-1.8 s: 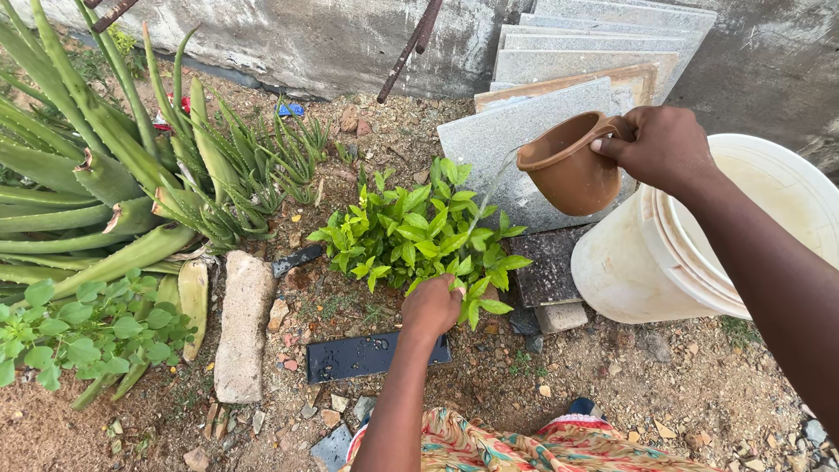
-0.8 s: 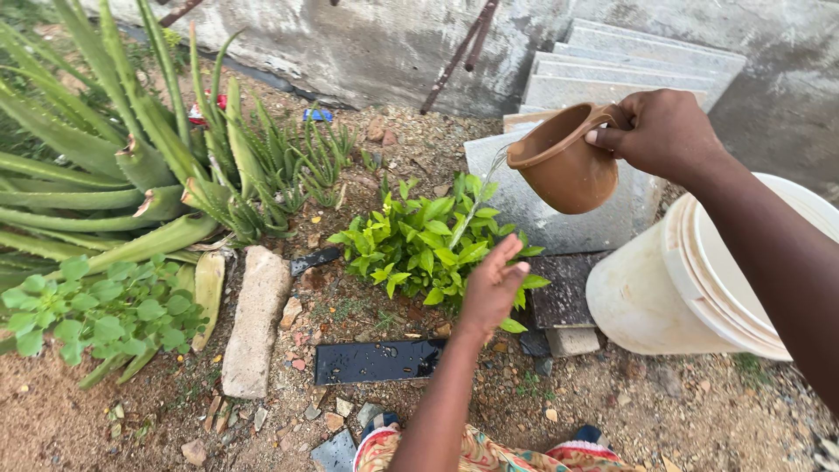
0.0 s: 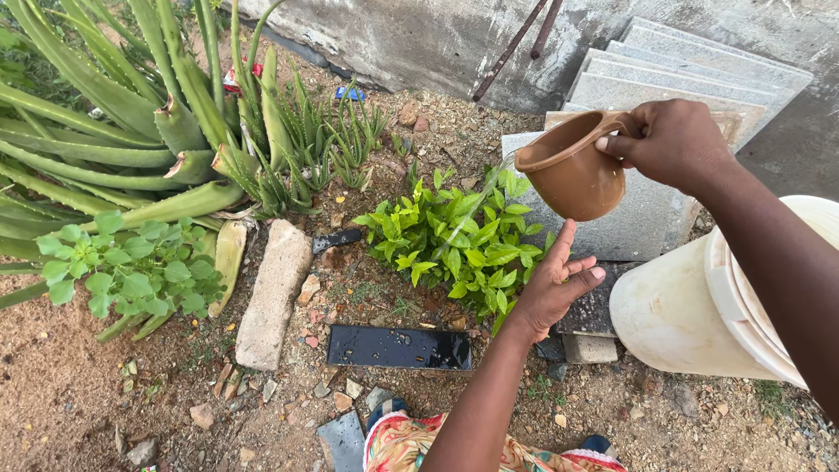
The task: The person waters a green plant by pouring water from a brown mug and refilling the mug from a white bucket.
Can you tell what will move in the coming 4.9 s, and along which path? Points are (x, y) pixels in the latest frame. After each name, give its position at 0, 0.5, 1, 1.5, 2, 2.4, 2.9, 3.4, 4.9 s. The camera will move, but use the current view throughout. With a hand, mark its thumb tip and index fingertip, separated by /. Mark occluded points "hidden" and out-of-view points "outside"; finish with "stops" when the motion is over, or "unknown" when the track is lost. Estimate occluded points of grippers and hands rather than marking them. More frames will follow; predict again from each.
brown plastic mug: (573, 165) (583, 174) (613, 195) (648, 213) (664, 223) (674, 205) (674, 175) (663, 150) (728, 176)
left hand: (604, 274)/(566, 220) (607, 277)/(578, 225) (635, 295)/(608, 245) (670, 313)/(643, 264) (688, 320)/(652, 271) (651, 270)/(624, 229) (635, 216)/(606, 168) (623, 188)/(597, 146) (686, 210)/(658, 176)
right hand: (605, 147)/(629, 138) (617, 153)/(636, 149) (646, 174)/(669, 172) (684, 195)/(705, 194) (702, 203)/(718, 205) (710, 180)/(731, 183) (708, 130)/(742, 149) (697, 99)/(731, 116) (760, 132)/(794, 137)

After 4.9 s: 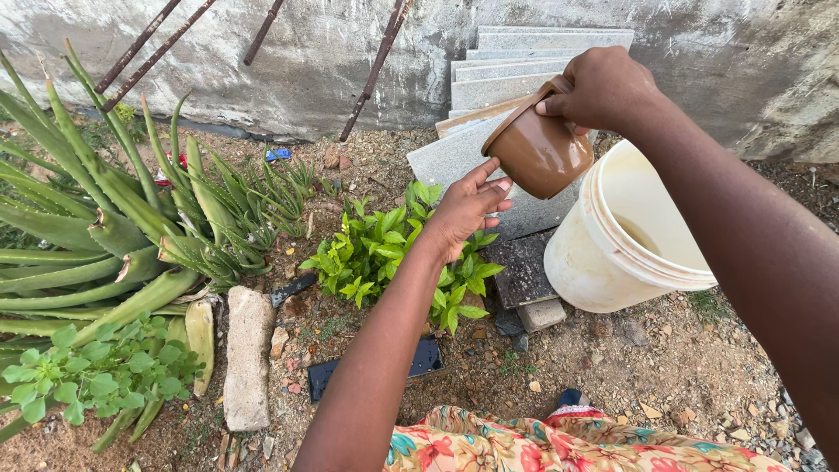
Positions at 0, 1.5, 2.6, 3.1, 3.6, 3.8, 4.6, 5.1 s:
brown plastic mug: (539, 147) (607, 165) hidden (633, 240) (680, 189) (594, 179) (394, 171) (375, 165)
left hand: (507, 185)/(493, 162) (487, 261)/(489, 250) (492, 307)/(492, 305) (513, 306)/(514, 304) (537, 283)/(540, 276) (538, 278)/(515, 252) (418, 231)/(394, 217) (399, 224)/(379, 210)
right hand: (542, 109)/(571, 104) (653, 155)/(664, 157) (608, 260)/(607, 252) (666, 254)/(679, 248) (727, 203)/(727, 203) (650, 187)/(648, 185) (422, 155)/(433, 154) (399, 146)/(410, 145)

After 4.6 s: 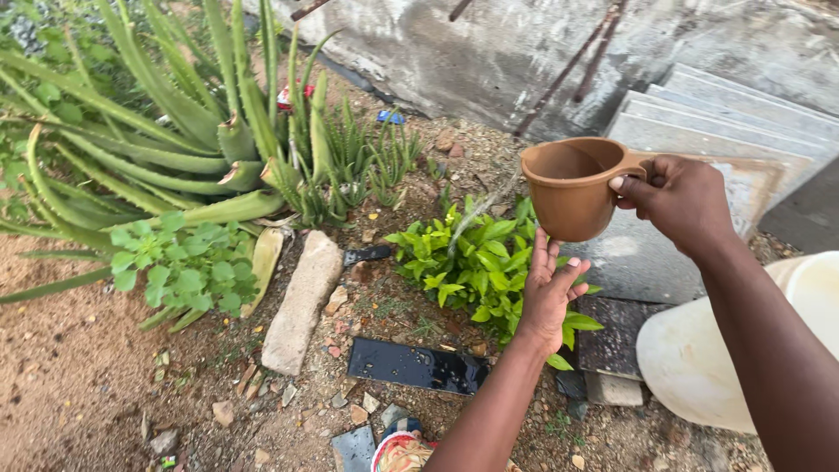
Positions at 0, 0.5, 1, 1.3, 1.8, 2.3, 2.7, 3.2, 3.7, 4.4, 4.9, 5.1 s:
brown plastic mug: (572, 186) (550, 172) (542, 168) (541, 168) (539, 169) (536, 170) (535, 171) (536, 172) (537, 172) (553, 177) (569, 184) (576, 189)
left hand: (575, 261)/(539, 231) (559, 245)/(527, 218) (550, 240)/(525, 215) (550, 240)/(524, 216) (548, 238)/(523, 217) (546, 239)/(523, 218) (546, 238)/(522, 218) (547, 239)/(522, 220) (547, 241)/(523, 220) (563, 247)/(537, 224) (577, 254)/(551, 230) (585, 257)/(557, 232)
right hand: (617, 183)/(625, 186) (591, 162)/(600, 165) (581, 157)/(589, 157) (580, 156)/(588, 155) (576, 159)/(584, 159) (572, 159)/(584, 158) (573, 159)/(583, 158) (571, 161)/(582, 156) (572, 160)/(583, 156) (589, 165)/(599, 165) (608, 172)/(616, 172) (617, 176)/(625, 176)

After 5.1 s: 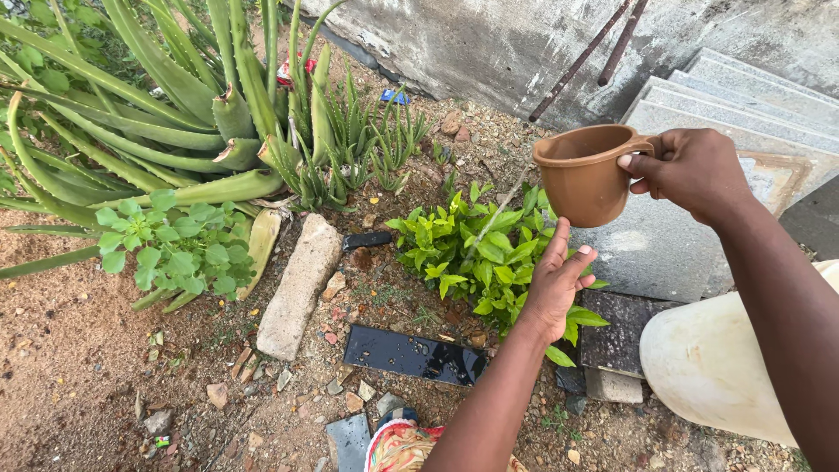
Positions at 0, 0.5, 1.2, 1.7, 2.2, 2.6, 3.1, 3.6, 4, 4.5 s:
brown plastic mug: (583, 176) (599, 182) (617, 189) (628, 194) (641, 198) (655, 205) (676, 209) (693, 218) stops
left hand: (591, 248)/(561, 221) (605, 256)/(576, 227) (620, 264)/(591, 235) (632, 269)/(600, 239) (642, 275)/(611, 244) (656, 284)/(625, 250) (677, 290)/(643, 253) (690, 299)/(656, 262) stops
right hand: (627, 163)/(636, 163) (643, 170)/(653, 172) (663, 179)/(675, 183) (672, 183)/(685, 186) (687, 189)/(700, 194) (701, 196)/(713, 197) (726, 202)/(738, 202) (742, 209)/(755, 209) stops

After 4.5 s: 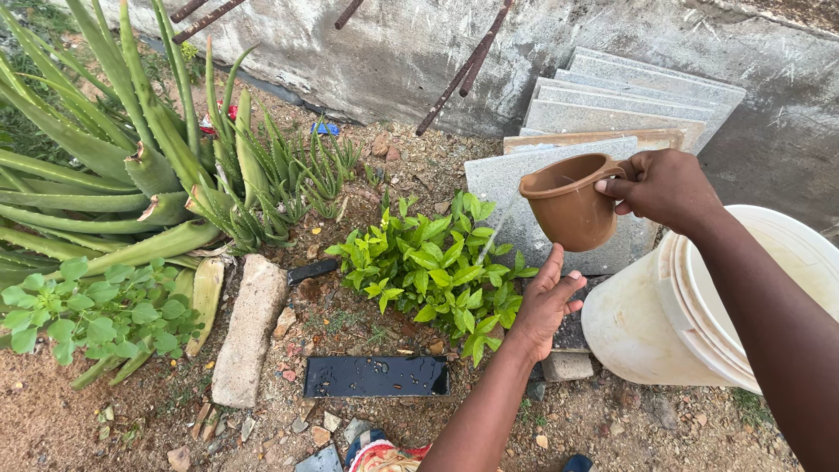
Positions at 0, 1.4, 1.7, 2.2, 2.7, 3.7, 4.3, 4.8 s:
brown plastic mug: (570, 202) (558, 200) (551, 198) (541, 199) (533, 196) (513, 191) (496, 188) (478, 185)
left hand: (581, 273)/(554, 246) (568, 273)/(543, 246) (562, 269)/(539, 242) (554, 269)/(529, 243) (545, 265)/(525, 242) (526, 261)/(505, 239) (513, 253)/(493, 232) (500, 252)/(478, 231)
right hand: (602, 187)/(616, 185) (590, 184)/(604, 183) (584, 182)/(597, 181) (571, 182)/(585, 184) (561, 179)/(578, 179) (542, 174)/(555, 175) (518, 168)/(529, 169) (499, 166)/(515, 166)

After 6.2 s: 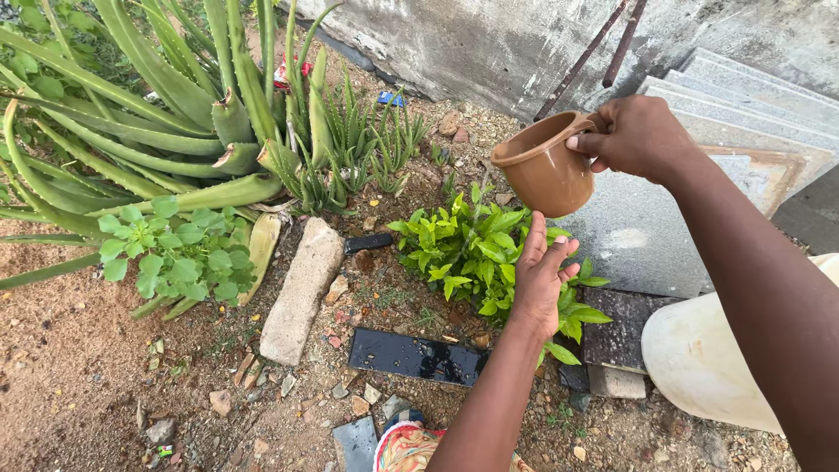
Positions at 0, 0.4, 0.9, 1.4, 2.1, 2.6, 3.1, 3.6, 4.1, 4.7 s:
brown plastic mug: (545, 164) (543, 164) (548, 168) (569, 178) (603, 194) (623, 202) (644, 219) (660, 227) (675, 234) (680, 236)
left hand: (564, 237)/(537, 214) (564, 237)/(535, 214) (567, 239)/(539, 218) (585, 249)/(558, 225) (615, 268)/(587, 240) (634, 276)/(602, 249) (656, 294)/(620, 264) (670, 305)/(634, 271) (683, 310)/(650, 277) (689, 312)/(656, 280)
right hand: (572, 144)/(591, 146) (566, 143)/(587, 147) (572, 147)/(594, 147) (595, 156)/(613, 159) (632, 173)/(648, 178) (654, 181)/(670, 189) (674, 198)/(694, 208) (693, 206)/(711, 217) (708, 212)/(727, 223) (711, 216)/(735, 225)

